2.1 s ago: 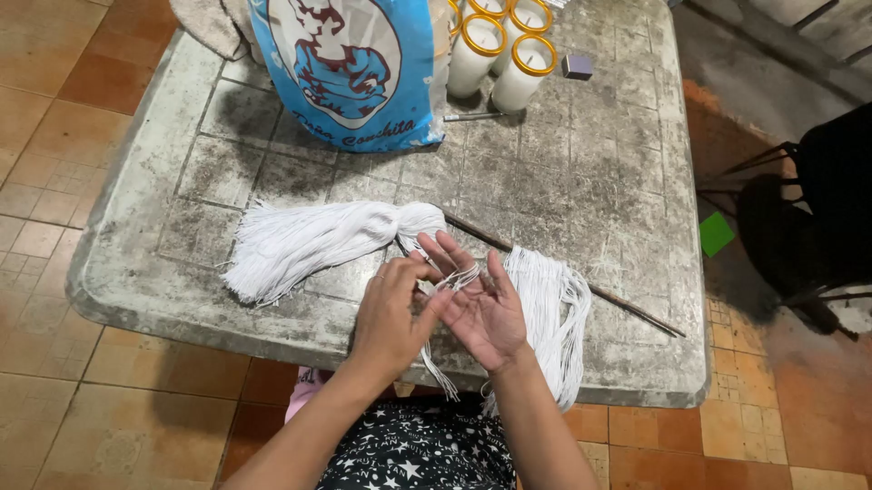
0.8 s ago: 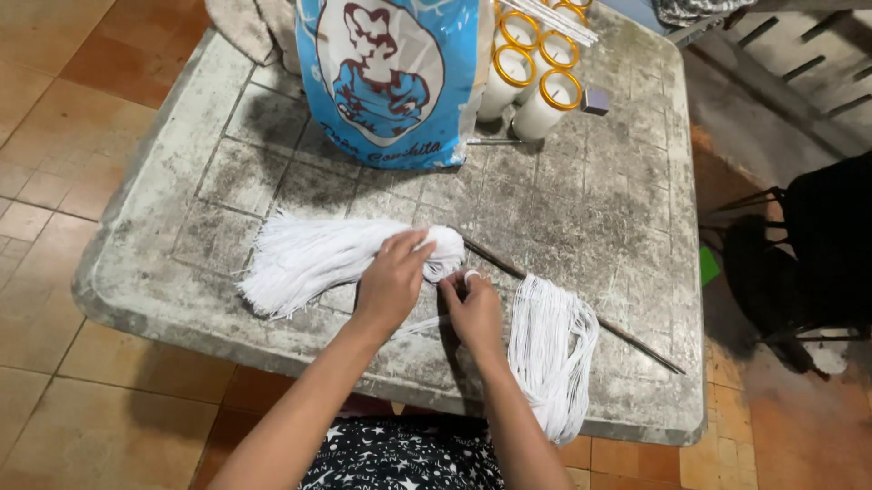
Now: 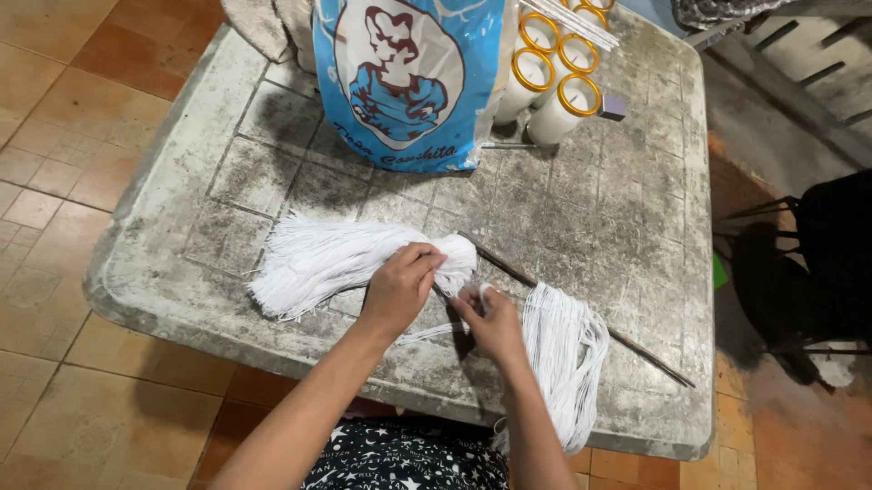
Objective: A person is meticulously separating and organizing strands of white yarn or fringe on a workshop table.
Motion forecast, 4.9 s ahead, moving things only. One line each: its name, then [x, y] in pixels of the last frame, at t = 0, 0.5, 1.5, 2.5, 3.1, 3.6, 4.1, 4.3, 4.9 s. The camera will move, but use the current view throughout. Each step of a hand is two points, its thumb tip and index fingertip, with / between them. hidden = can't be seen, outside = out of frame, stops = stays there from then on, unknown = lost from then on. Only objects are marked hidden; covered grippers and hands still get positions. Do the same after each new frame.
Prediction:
small bunch of looped white strings: [439, 331] outside [486, 333] [461, 321] [464, 321] [464, 321] [469, 321] [491, 326] [607, 323]
white yarn strand: hidden hidden [426, 332] [432, 332] [429, 322] [428, 320] [437, 327] [449, 327] [491, 312]
left hand: [433, 269]/[445, 263] [430, 274]/[444, 257] [392, 336]/[395, 329] [431, 332]/[420, 330] [426, 323]/[416, 324] [420, 317]/[419, 304] [443, 331]/[431, 323] [429, 308]/[438, 282] [401, 310]/[398, 314]
right hand: [449, 309]/[455, 309] outside [457, 342]/[460, 329] [433, 339]/[440, 336] [436, 339]/[447, 339] [438, 340]/[447, 338] [434, 339]/[439, 332] [451, 340]/[455, 335] [574, 311]/[580, 315]

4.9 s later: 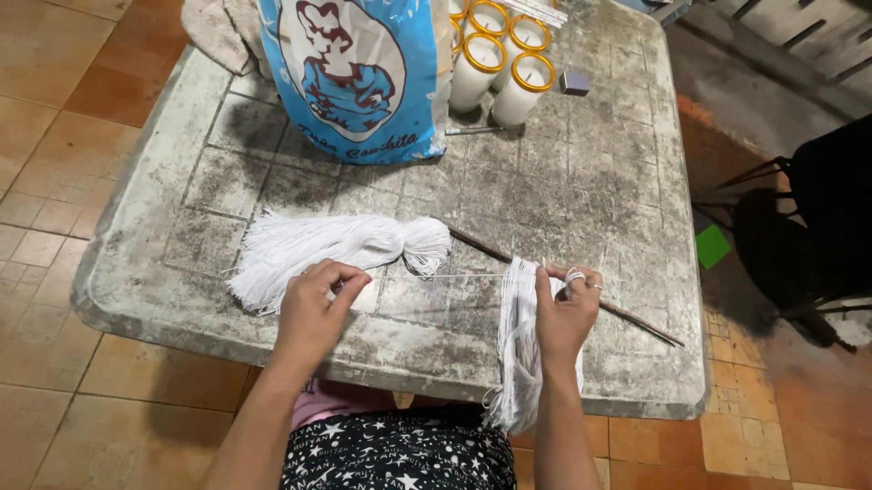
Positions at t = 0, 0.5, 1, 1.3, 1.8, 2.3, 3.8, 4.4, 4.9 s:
small bunch of looped white strings: [574, 278] [445, 277] [475, 291] [481, 293] [487, 285] [480, 290] [460, 293] [466, 297] [432, 339]
white yarn strand: [456, 276] [414, 286] [385, 316] [395, 341] [451, 297] [447, 295] [426, 294] [425, 295] [398, 361]
left hand: [366, 280]/[364, 285] [413, 295]/[408, 287] [428, 309]/[426, 307] [437, 310]/[437, 297] [446, 309]/[443, 304] [432, 293]/[435, 295] [419, 281]/[421, 287] [412, 278]/[416, 286] [431, 300]/[432, 304]
right hand: [541, 270]/[548, 273] [407, 298]/[411, 289] [434, 316]/[428, 306] [442, 315]/[447, 307] [449, 303]/[455, 293] [441, 301]/[445, 300] [430, 304]/[425, 305] [436, 304]/[434, 308] [442, 295]/[428, 292]

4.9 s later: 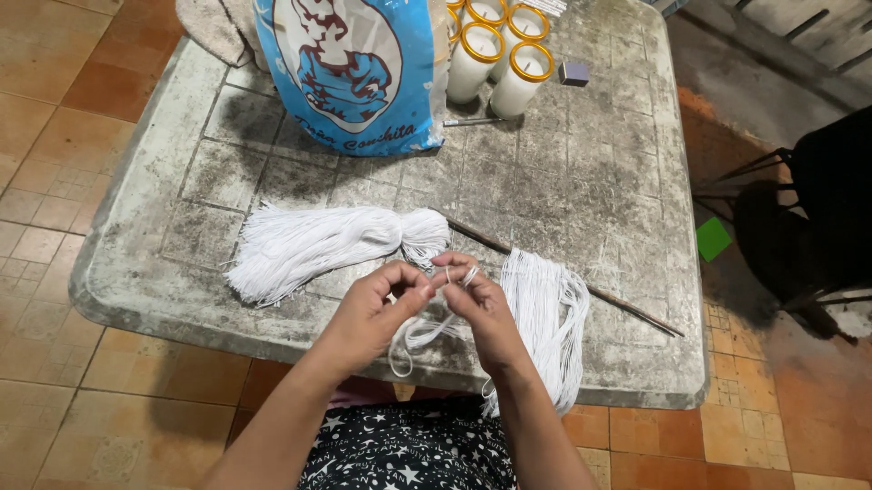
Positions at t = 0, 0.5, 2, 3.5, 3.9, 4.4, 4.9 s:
small bunch of looped white strings: [433, 329] [488, 280] [426, 306] [415, 302] [434, 319] [534, 298] [581, 275]
white yarn strand: hidden hidden hidden hidden [431, 290] [467, 299] [449, 294]
left hand: [432, 290]/[433, 294] [433, 309]/[439, 324] [439, 323]/[432, 302] [410, 242]/[418, 237] [408, 245]/[418, 237] [451, 308]/[470, 280] [372, 307]/[381, 296]
right hand: [443, 285]/[429, 283] [442, 290]/[450, 287] [431, 287]/[393, 285] [432, 262]/[434, 256] [469, 354]/[472, 361] [485, 286]/[491, 285] [551, 274]/[556, 271]

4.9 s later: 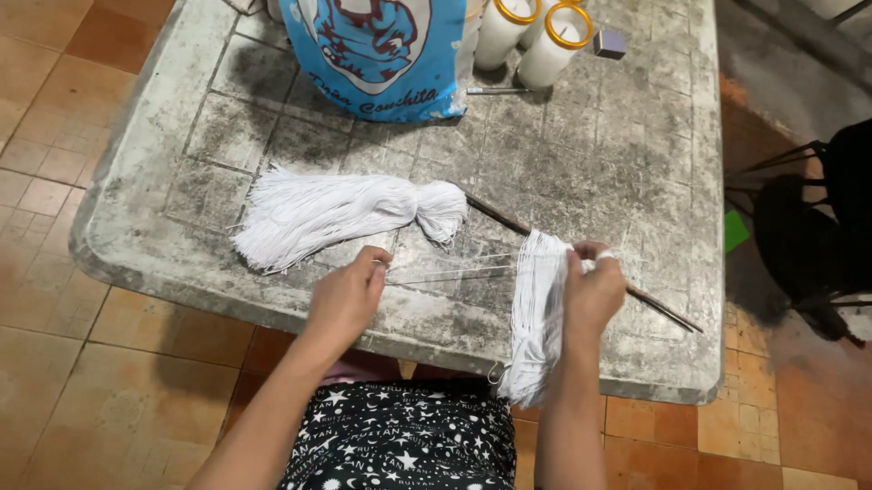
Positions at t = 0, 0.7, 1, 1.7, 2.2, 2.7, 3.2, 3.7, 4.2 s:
small bunch of looped white strings: [604, 259] [491, 307] [489, 309] [481, 269] [503, 269] [496, 275] [494, 274] [541, 292] [612, 276]
white yarn strand: [463, 271] [388, 273] [378, 275] [434, 265] [449, 262] [444, 265] [448, 278] [453, 297] [484, 253]
left hand: [383, 279]/[393, 268] [373, 273]/[366, 274] [367, 290]/[362, 276] [429, 286]/[450, 270] [447, 268]/[440, 259] [448, 263]/[442, 253] [439, 462]/[463, 427] [417, 296]/[444, 278] [406, 258]/[404, 257]
right hand: [571, 257]/[576, 253] [395, 285]/[405, 264] [392, 286]/[397, 266] [427, 268]/[430, 259] [446, 271]/[451, 261] [444, 277]/[449, 270] [443, 276]/[448, 269] [480, 286]/[484, 272] [564, 259]/[572, 256]

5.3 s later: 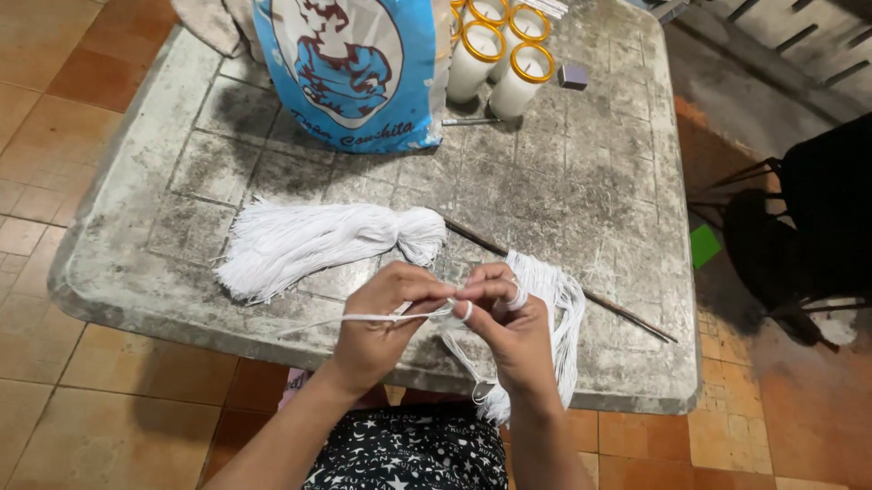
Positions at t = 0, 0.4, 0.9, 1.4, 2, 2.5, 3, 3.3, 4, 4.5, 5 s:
small bunch of looped white strings: [461, 357] [471, 367] [462, 351] [463, 352] [462, 352] [460, 345] [468, 347] [467, 279] [463, 311] [436, 324] [542, 384]
white yarn strand: [381, 317] [463, 298] [462, 292] [450, 296] [443, 294] [432, 297] [443, 288] hidden hidden hidden hidden
left hand: [445, 299]/[451, 286] [465, 350]/[459, 354] [448, 289]/[456, 289] [432, 288]/[439, 294] [431, 279]/[435, 286] [415, 283]/[417, 289] [437, 286]/[434, 279] [443, 289]/[448, 283] [442, 336]/[431, 346] [407, 246]/[414, 239] [408, 246]/[421, 231]
right hand: [450, 306]/[457, 294] [457, 291]/[460, 284] [459, 303]/[461, 299] [464, 295]/[458, 301] [448, 303]/[447, 299] [447, 320]/[452, 292] [431, 308]/[432, 308] [493, 261]/[438, 243] [494, 280]/[475, 272] [430, 272]/[438, 270] [486, 359]/[493, 359]

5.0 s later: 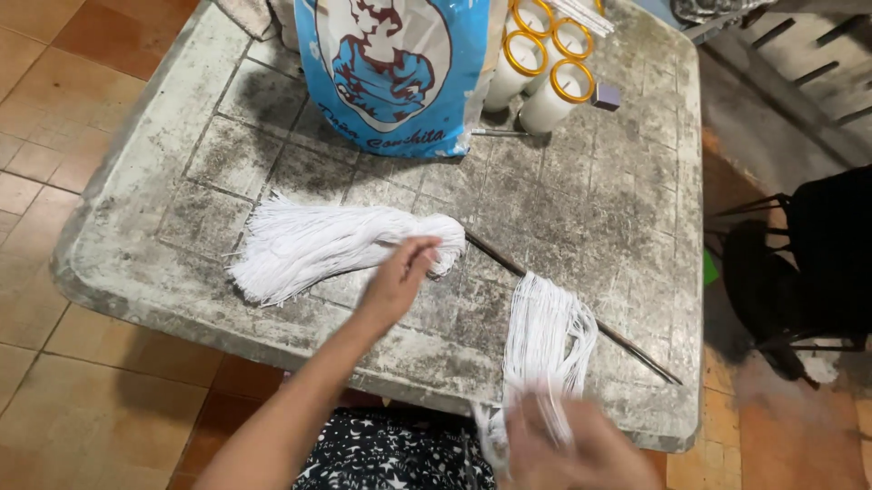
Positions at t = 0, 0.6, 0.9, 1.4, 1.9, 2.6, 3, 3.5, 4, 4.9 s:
small bunch of looped white strings: [552, 415] [578, 306] [496, 337] [495, 337] [495, 336] [610, 308] [510, 387] [482, 380] [470, 392] [473, 394]
white yarn strand: hidden [458, 316] [411, 311] [403, 307] [401, 310] [476, 287] [456, 345] [446, 311] [414, 334] [457, 322]
left hand: [427, 261]/[440, 246] [372, 310]/[378, 297] [391, 328]/[392, 322] [388, 303]/[382, 301] [383, 318]/[375, 312] [400, 291]/[405, 292] [419, 303]/[423, 299] [439, 332]/[439, 340] [457, 331]/[458, 322] [474, 339]/[452, 329]
right hand: [496, 383]/[502, 383] [553, 313]/[570, 303] [418, 320]/[425, 308] [413, 314]/[421, 313] [414, 314]/[423, 311] [573, 283]/[582, 292] [547, 301]/[541, 308] [450, 297]/[449, 289] [465, 333]/[466, 327] [456, 319]/[462, 313]

